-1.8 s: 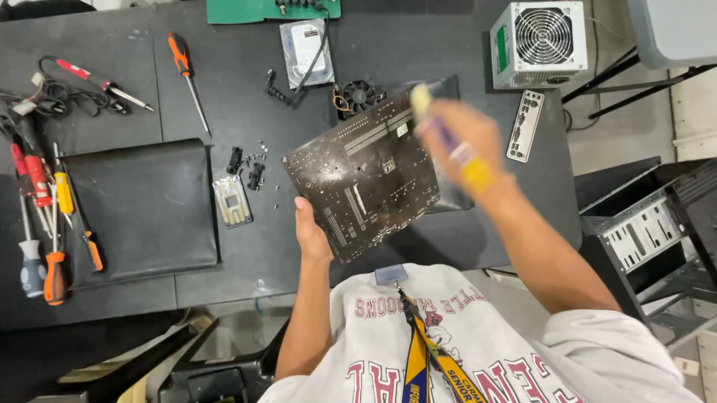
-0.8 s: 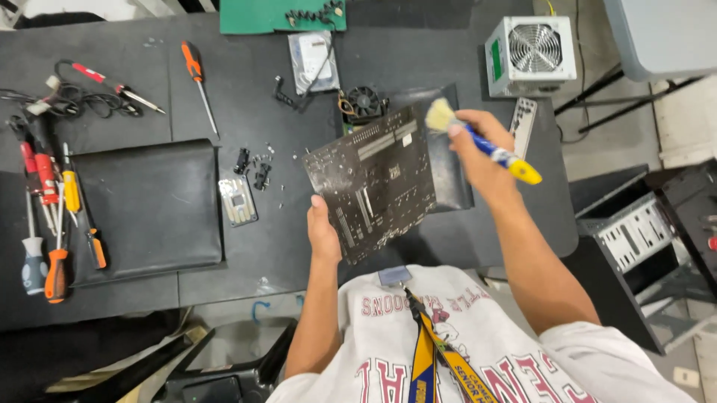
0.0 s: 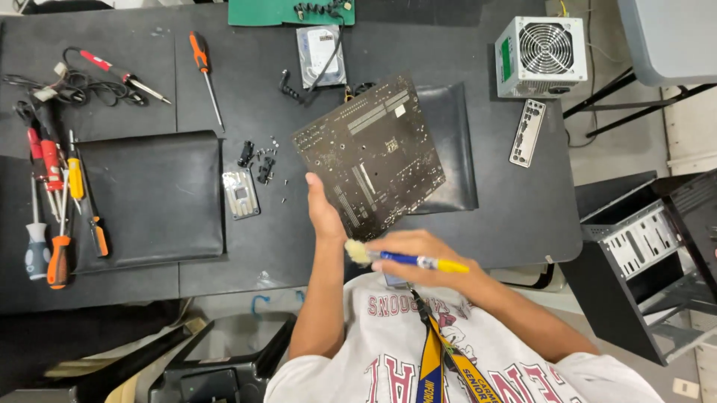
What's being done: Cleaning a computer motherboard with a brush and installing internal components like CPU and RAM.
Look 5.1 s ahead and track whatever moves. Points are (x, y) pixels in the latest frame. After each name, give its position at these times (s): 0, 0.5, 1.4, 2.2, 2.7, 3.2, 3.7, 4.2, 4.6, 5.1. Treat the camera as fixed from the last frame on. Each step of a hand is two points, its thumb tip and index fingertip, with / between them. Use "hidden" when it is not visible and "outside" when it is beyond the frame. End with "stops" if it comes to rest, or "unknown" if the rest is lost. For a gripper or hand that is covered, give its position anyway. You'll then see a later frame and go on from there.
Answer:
dark brown motherboard: (370, 159) (369, 157) (352, 149) (307, 144) (284, 161) (300, 155) (350, 151) (367, 163) (404, 184) (409, 189)
blue and yellow paintbrush: (406, 259) (412, 251) (492, 172) (475, 129) (420, 169) (446, 172) (422, 224) (430, 226) (409, 267) (414, 242)
left hand: (306, 188)/(322, 178) (308, 187)/(322, 176) (295, 176)/(329, 151) (255, 182)/(276, 156) (229, 206)/(248, 176) (240, 200)/(264, 170) (288, 179)/(316, 156) (304, 184)/(334, 166) (337, 172)/(341, 183) (340, 176)/(344, 184)
right hand: (375, 263)/(364, 249) (379, 251)/(370, 237) (474, 156)/(482, 145) (457, 126)/(458, 118) (414, 176)/(409, 171) (449, 178)/(442, 165) (400, 239)/(389, 227) (407, 237)/(407, 242) (405, 282)/(390, 277) (398, 254)/(391, 251)

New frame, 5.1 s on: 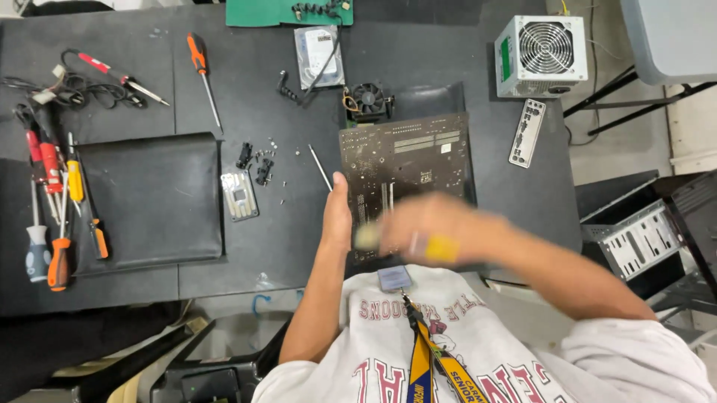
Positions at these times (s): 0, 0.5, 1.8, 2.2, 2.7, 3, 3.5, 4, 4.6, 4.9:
dark brown motherboard: (406, 188) (395, 186) (381, 171) (382, 173) (375, 178) (393, 184) (384, 170) (376, 163) (357, 160) (354, 155)
blue and yellow paintbrush: (408, 242) (426, 199) (430, 220) (488, 132) (458, 119) (412, 152) (437, 109) (461, 95) (466, 129) (391, 203)
left hand: (336, 175)/(340, 183) (325, 183)/(333, 184) (311, 187)/(332, 178) (318, 180)/(324, 181) (309, 178)/(315, 179) (336, 166)/(356, 166) (320, 169)/(327, 173) (306, 169)/(315, 175) (291, 176)/(310, 177) (290, 165)/(311, 163)
right hand: (392, 254)/(385, 251) (415, 208)/(401, 209) (402, 223)/(407, 232) (460, 124)/(459, 123) (443, 121)/(440, 115) (384, 162)/(383, 153) (419, 117)/(418, 106) (446, 96)/(444, 92) (451, 128)/(449, 122) (369, 211)/(364, 209)

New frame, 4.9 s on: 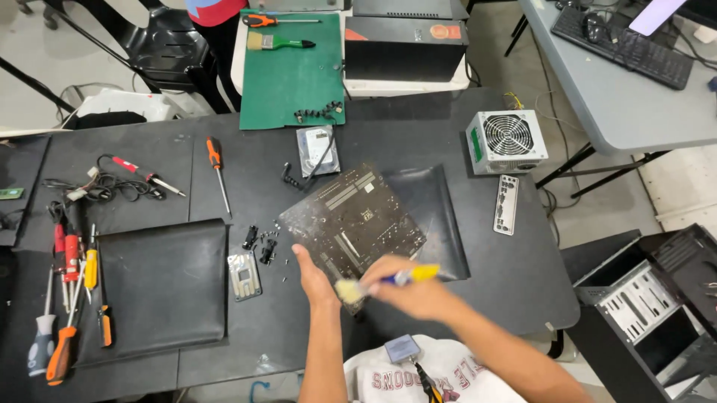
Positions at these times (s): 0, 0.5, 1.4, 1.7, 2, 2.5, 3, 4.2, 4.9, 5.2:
dark brown motherboard: (352, 235) (342, 241) (388, 252) (369, 258) (360, 250) (360, 254) (381, 247) (425, 237) (410, 245) (409, 243)
blue and yellow paintbrush: (388, 281) (369, 304) (394, 250) (467, 229) (488, 241) (451, 248) (457, 240) (524, 185) (477, 200) (513, 190)
left hand: (295, 248)/(313, 245) (287, 257)/(311, 249) (330, 246)/(338, 256) (301, 259)/(325, 255) (285, 263)/(316, 248) (279, 269)/(307, 251) (312, 273)/(316, 247) (398, 257)/(379, 267) (395, 257)/(376, 271) (392, 260)/(386, 260)
right hand: (368, 289)/(363, 288) (357, 310)/(349, 311) (379, 245)/(370, 246) (450, 230)/(443, 206) (469, 230)/(454, 227) (429, 255)/(425, 239) (430, 254)/(440, 259) (491, 205)/(480, 181) (432, 209)/(440, 217) (469, 202)/(468, 207)

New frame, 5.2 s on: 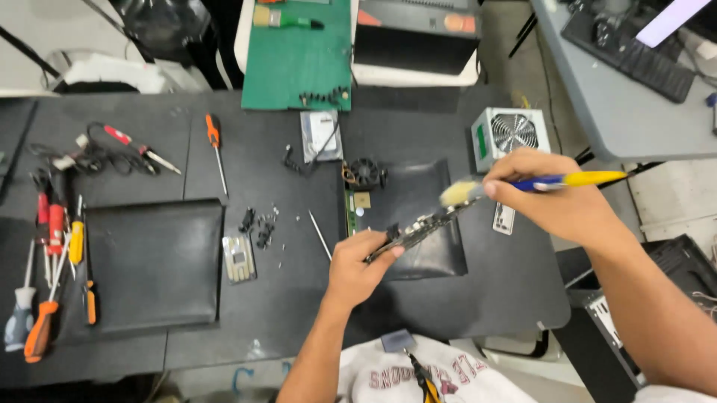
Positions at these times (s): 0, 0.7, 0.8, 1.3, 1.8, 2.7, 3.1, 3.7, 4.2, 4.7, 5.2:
dark brown motherboard: (417, 233) (404, 246) (400, 251) (395, 246) (388, 252) (377, 274) (410, 282) (416, 250) (424, 224) (424, 225) (420, 216)
blue and yellow paintbrush: (532, 184) (516, 202) (508, 212) (573, 183) (589, 180) (419, 262) (443, 274) (517, 226) (503, 230) (521, 204) (499, 218)
left hand: (399, 248)/(392, 248) (367, 248)/(342, 266) (359, 250)/(340, 269) (360, 254)/(347, 270) (335, 257)/(321, 269) (257, 294)/(244, 242) (397, 288)/(396, 278) (411, 272)/(411, 255) (420, 255)/(414, 235) (422, 256)/(417, 241) (407, 250)/(399, 235)
right hand: (485, 193)/(484, 198) (497, 190)/(478, 181) (489, 196)/(466, 214) (542, 167)/(509, 174) (571, 159)/(541, 182) (424, 278)/(423, 260) (438, 284)/(431, 270) (482, 229)/(480, 233) (464, 228)/(457, 229) (483, 195)/(480, 205) (464, 214)/(456, 215)

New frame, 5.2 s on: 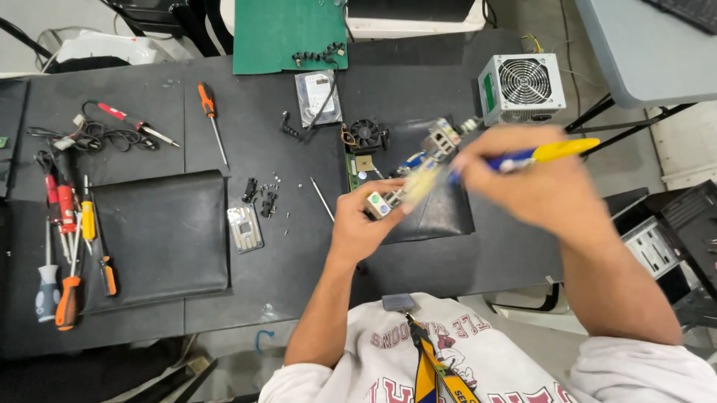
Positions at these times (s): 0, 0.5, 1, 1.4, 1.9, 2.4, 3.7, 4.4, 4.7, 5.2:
dark brown motherboard: (420, 170) (410, 172) (403, 168) (407, 171) (404, 173) (397, 177) (389, 164) (411, 152) (375, 128) (354, 132)
blue and yellow paintbrush: (501, 163) (498, 146) (523, 115) (516, 95) (504, 112) (529, 95) (469, 163) (462, 228) (500, 199) (461, 235)
left hand: (408, 206)/(399, 192) (398, 207)/(387, 193) (393, 205)/(382, 194) (395, 208)/(385, 195) (392, 211)/(382, 200) (386, 214)/(378, 202) (317, 181)/(304, 157) (368, 177)/(376, 172) (353, 182)/(337, 181) (360, 205)/(335, 193)
right hand: (464, 163)/(455, 164) (460, 152)/(456, 162) (479, 124)/(474, 129) (488, 93)/(485, 98) (491, 117)/(487, 113) (499, 109)/(491, 108) (449, 158)/(441, 127) (436, 223)/(425, 197) (462, 189)/(458, 182) (423, 226)/(424, 247)

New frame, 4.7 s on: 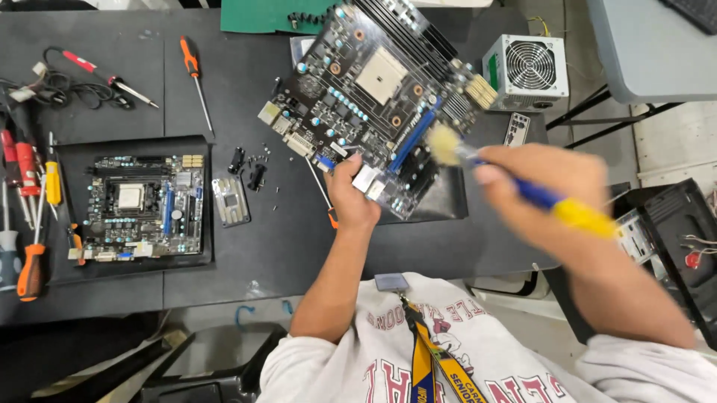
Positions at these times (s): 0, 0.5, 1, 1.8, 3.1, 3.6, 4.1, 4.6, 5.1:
dark brown motherboard: (379, 103) (354, 106) (358, 102) (365, 118) (402, 134) (410, 153) (422, 174) (421, 176) (425, 172)
blue and yellow paintbrush: (521, 186) (475, 222) (479, 165) (489, 180) (475, 200) (481, 204) (536, 155) (504, 163) (467, 207)
left hand: (354, 159)/(334, 158) (356, 184)/(331, 171) (356, 181)/(328, 161) (353, 189)/(331, 162) (379, 199)/(368, 178) (388, 208)/(371, 175) (401, 222)/(385, 188) (401, 215)/(373, 181) (389, 214)/(381, 180)
right hand: (482, 173)/(476, 165) (435, 210)/(435, 233) (454, 157)/(457, 144) (458, 173)/(454, 178) (443, 197)/(439, 180) (444, 199)/(441, 203) (517, 136)/(519, 120) (478, 150)/(476, 135) (436, 207)/(424, 195)

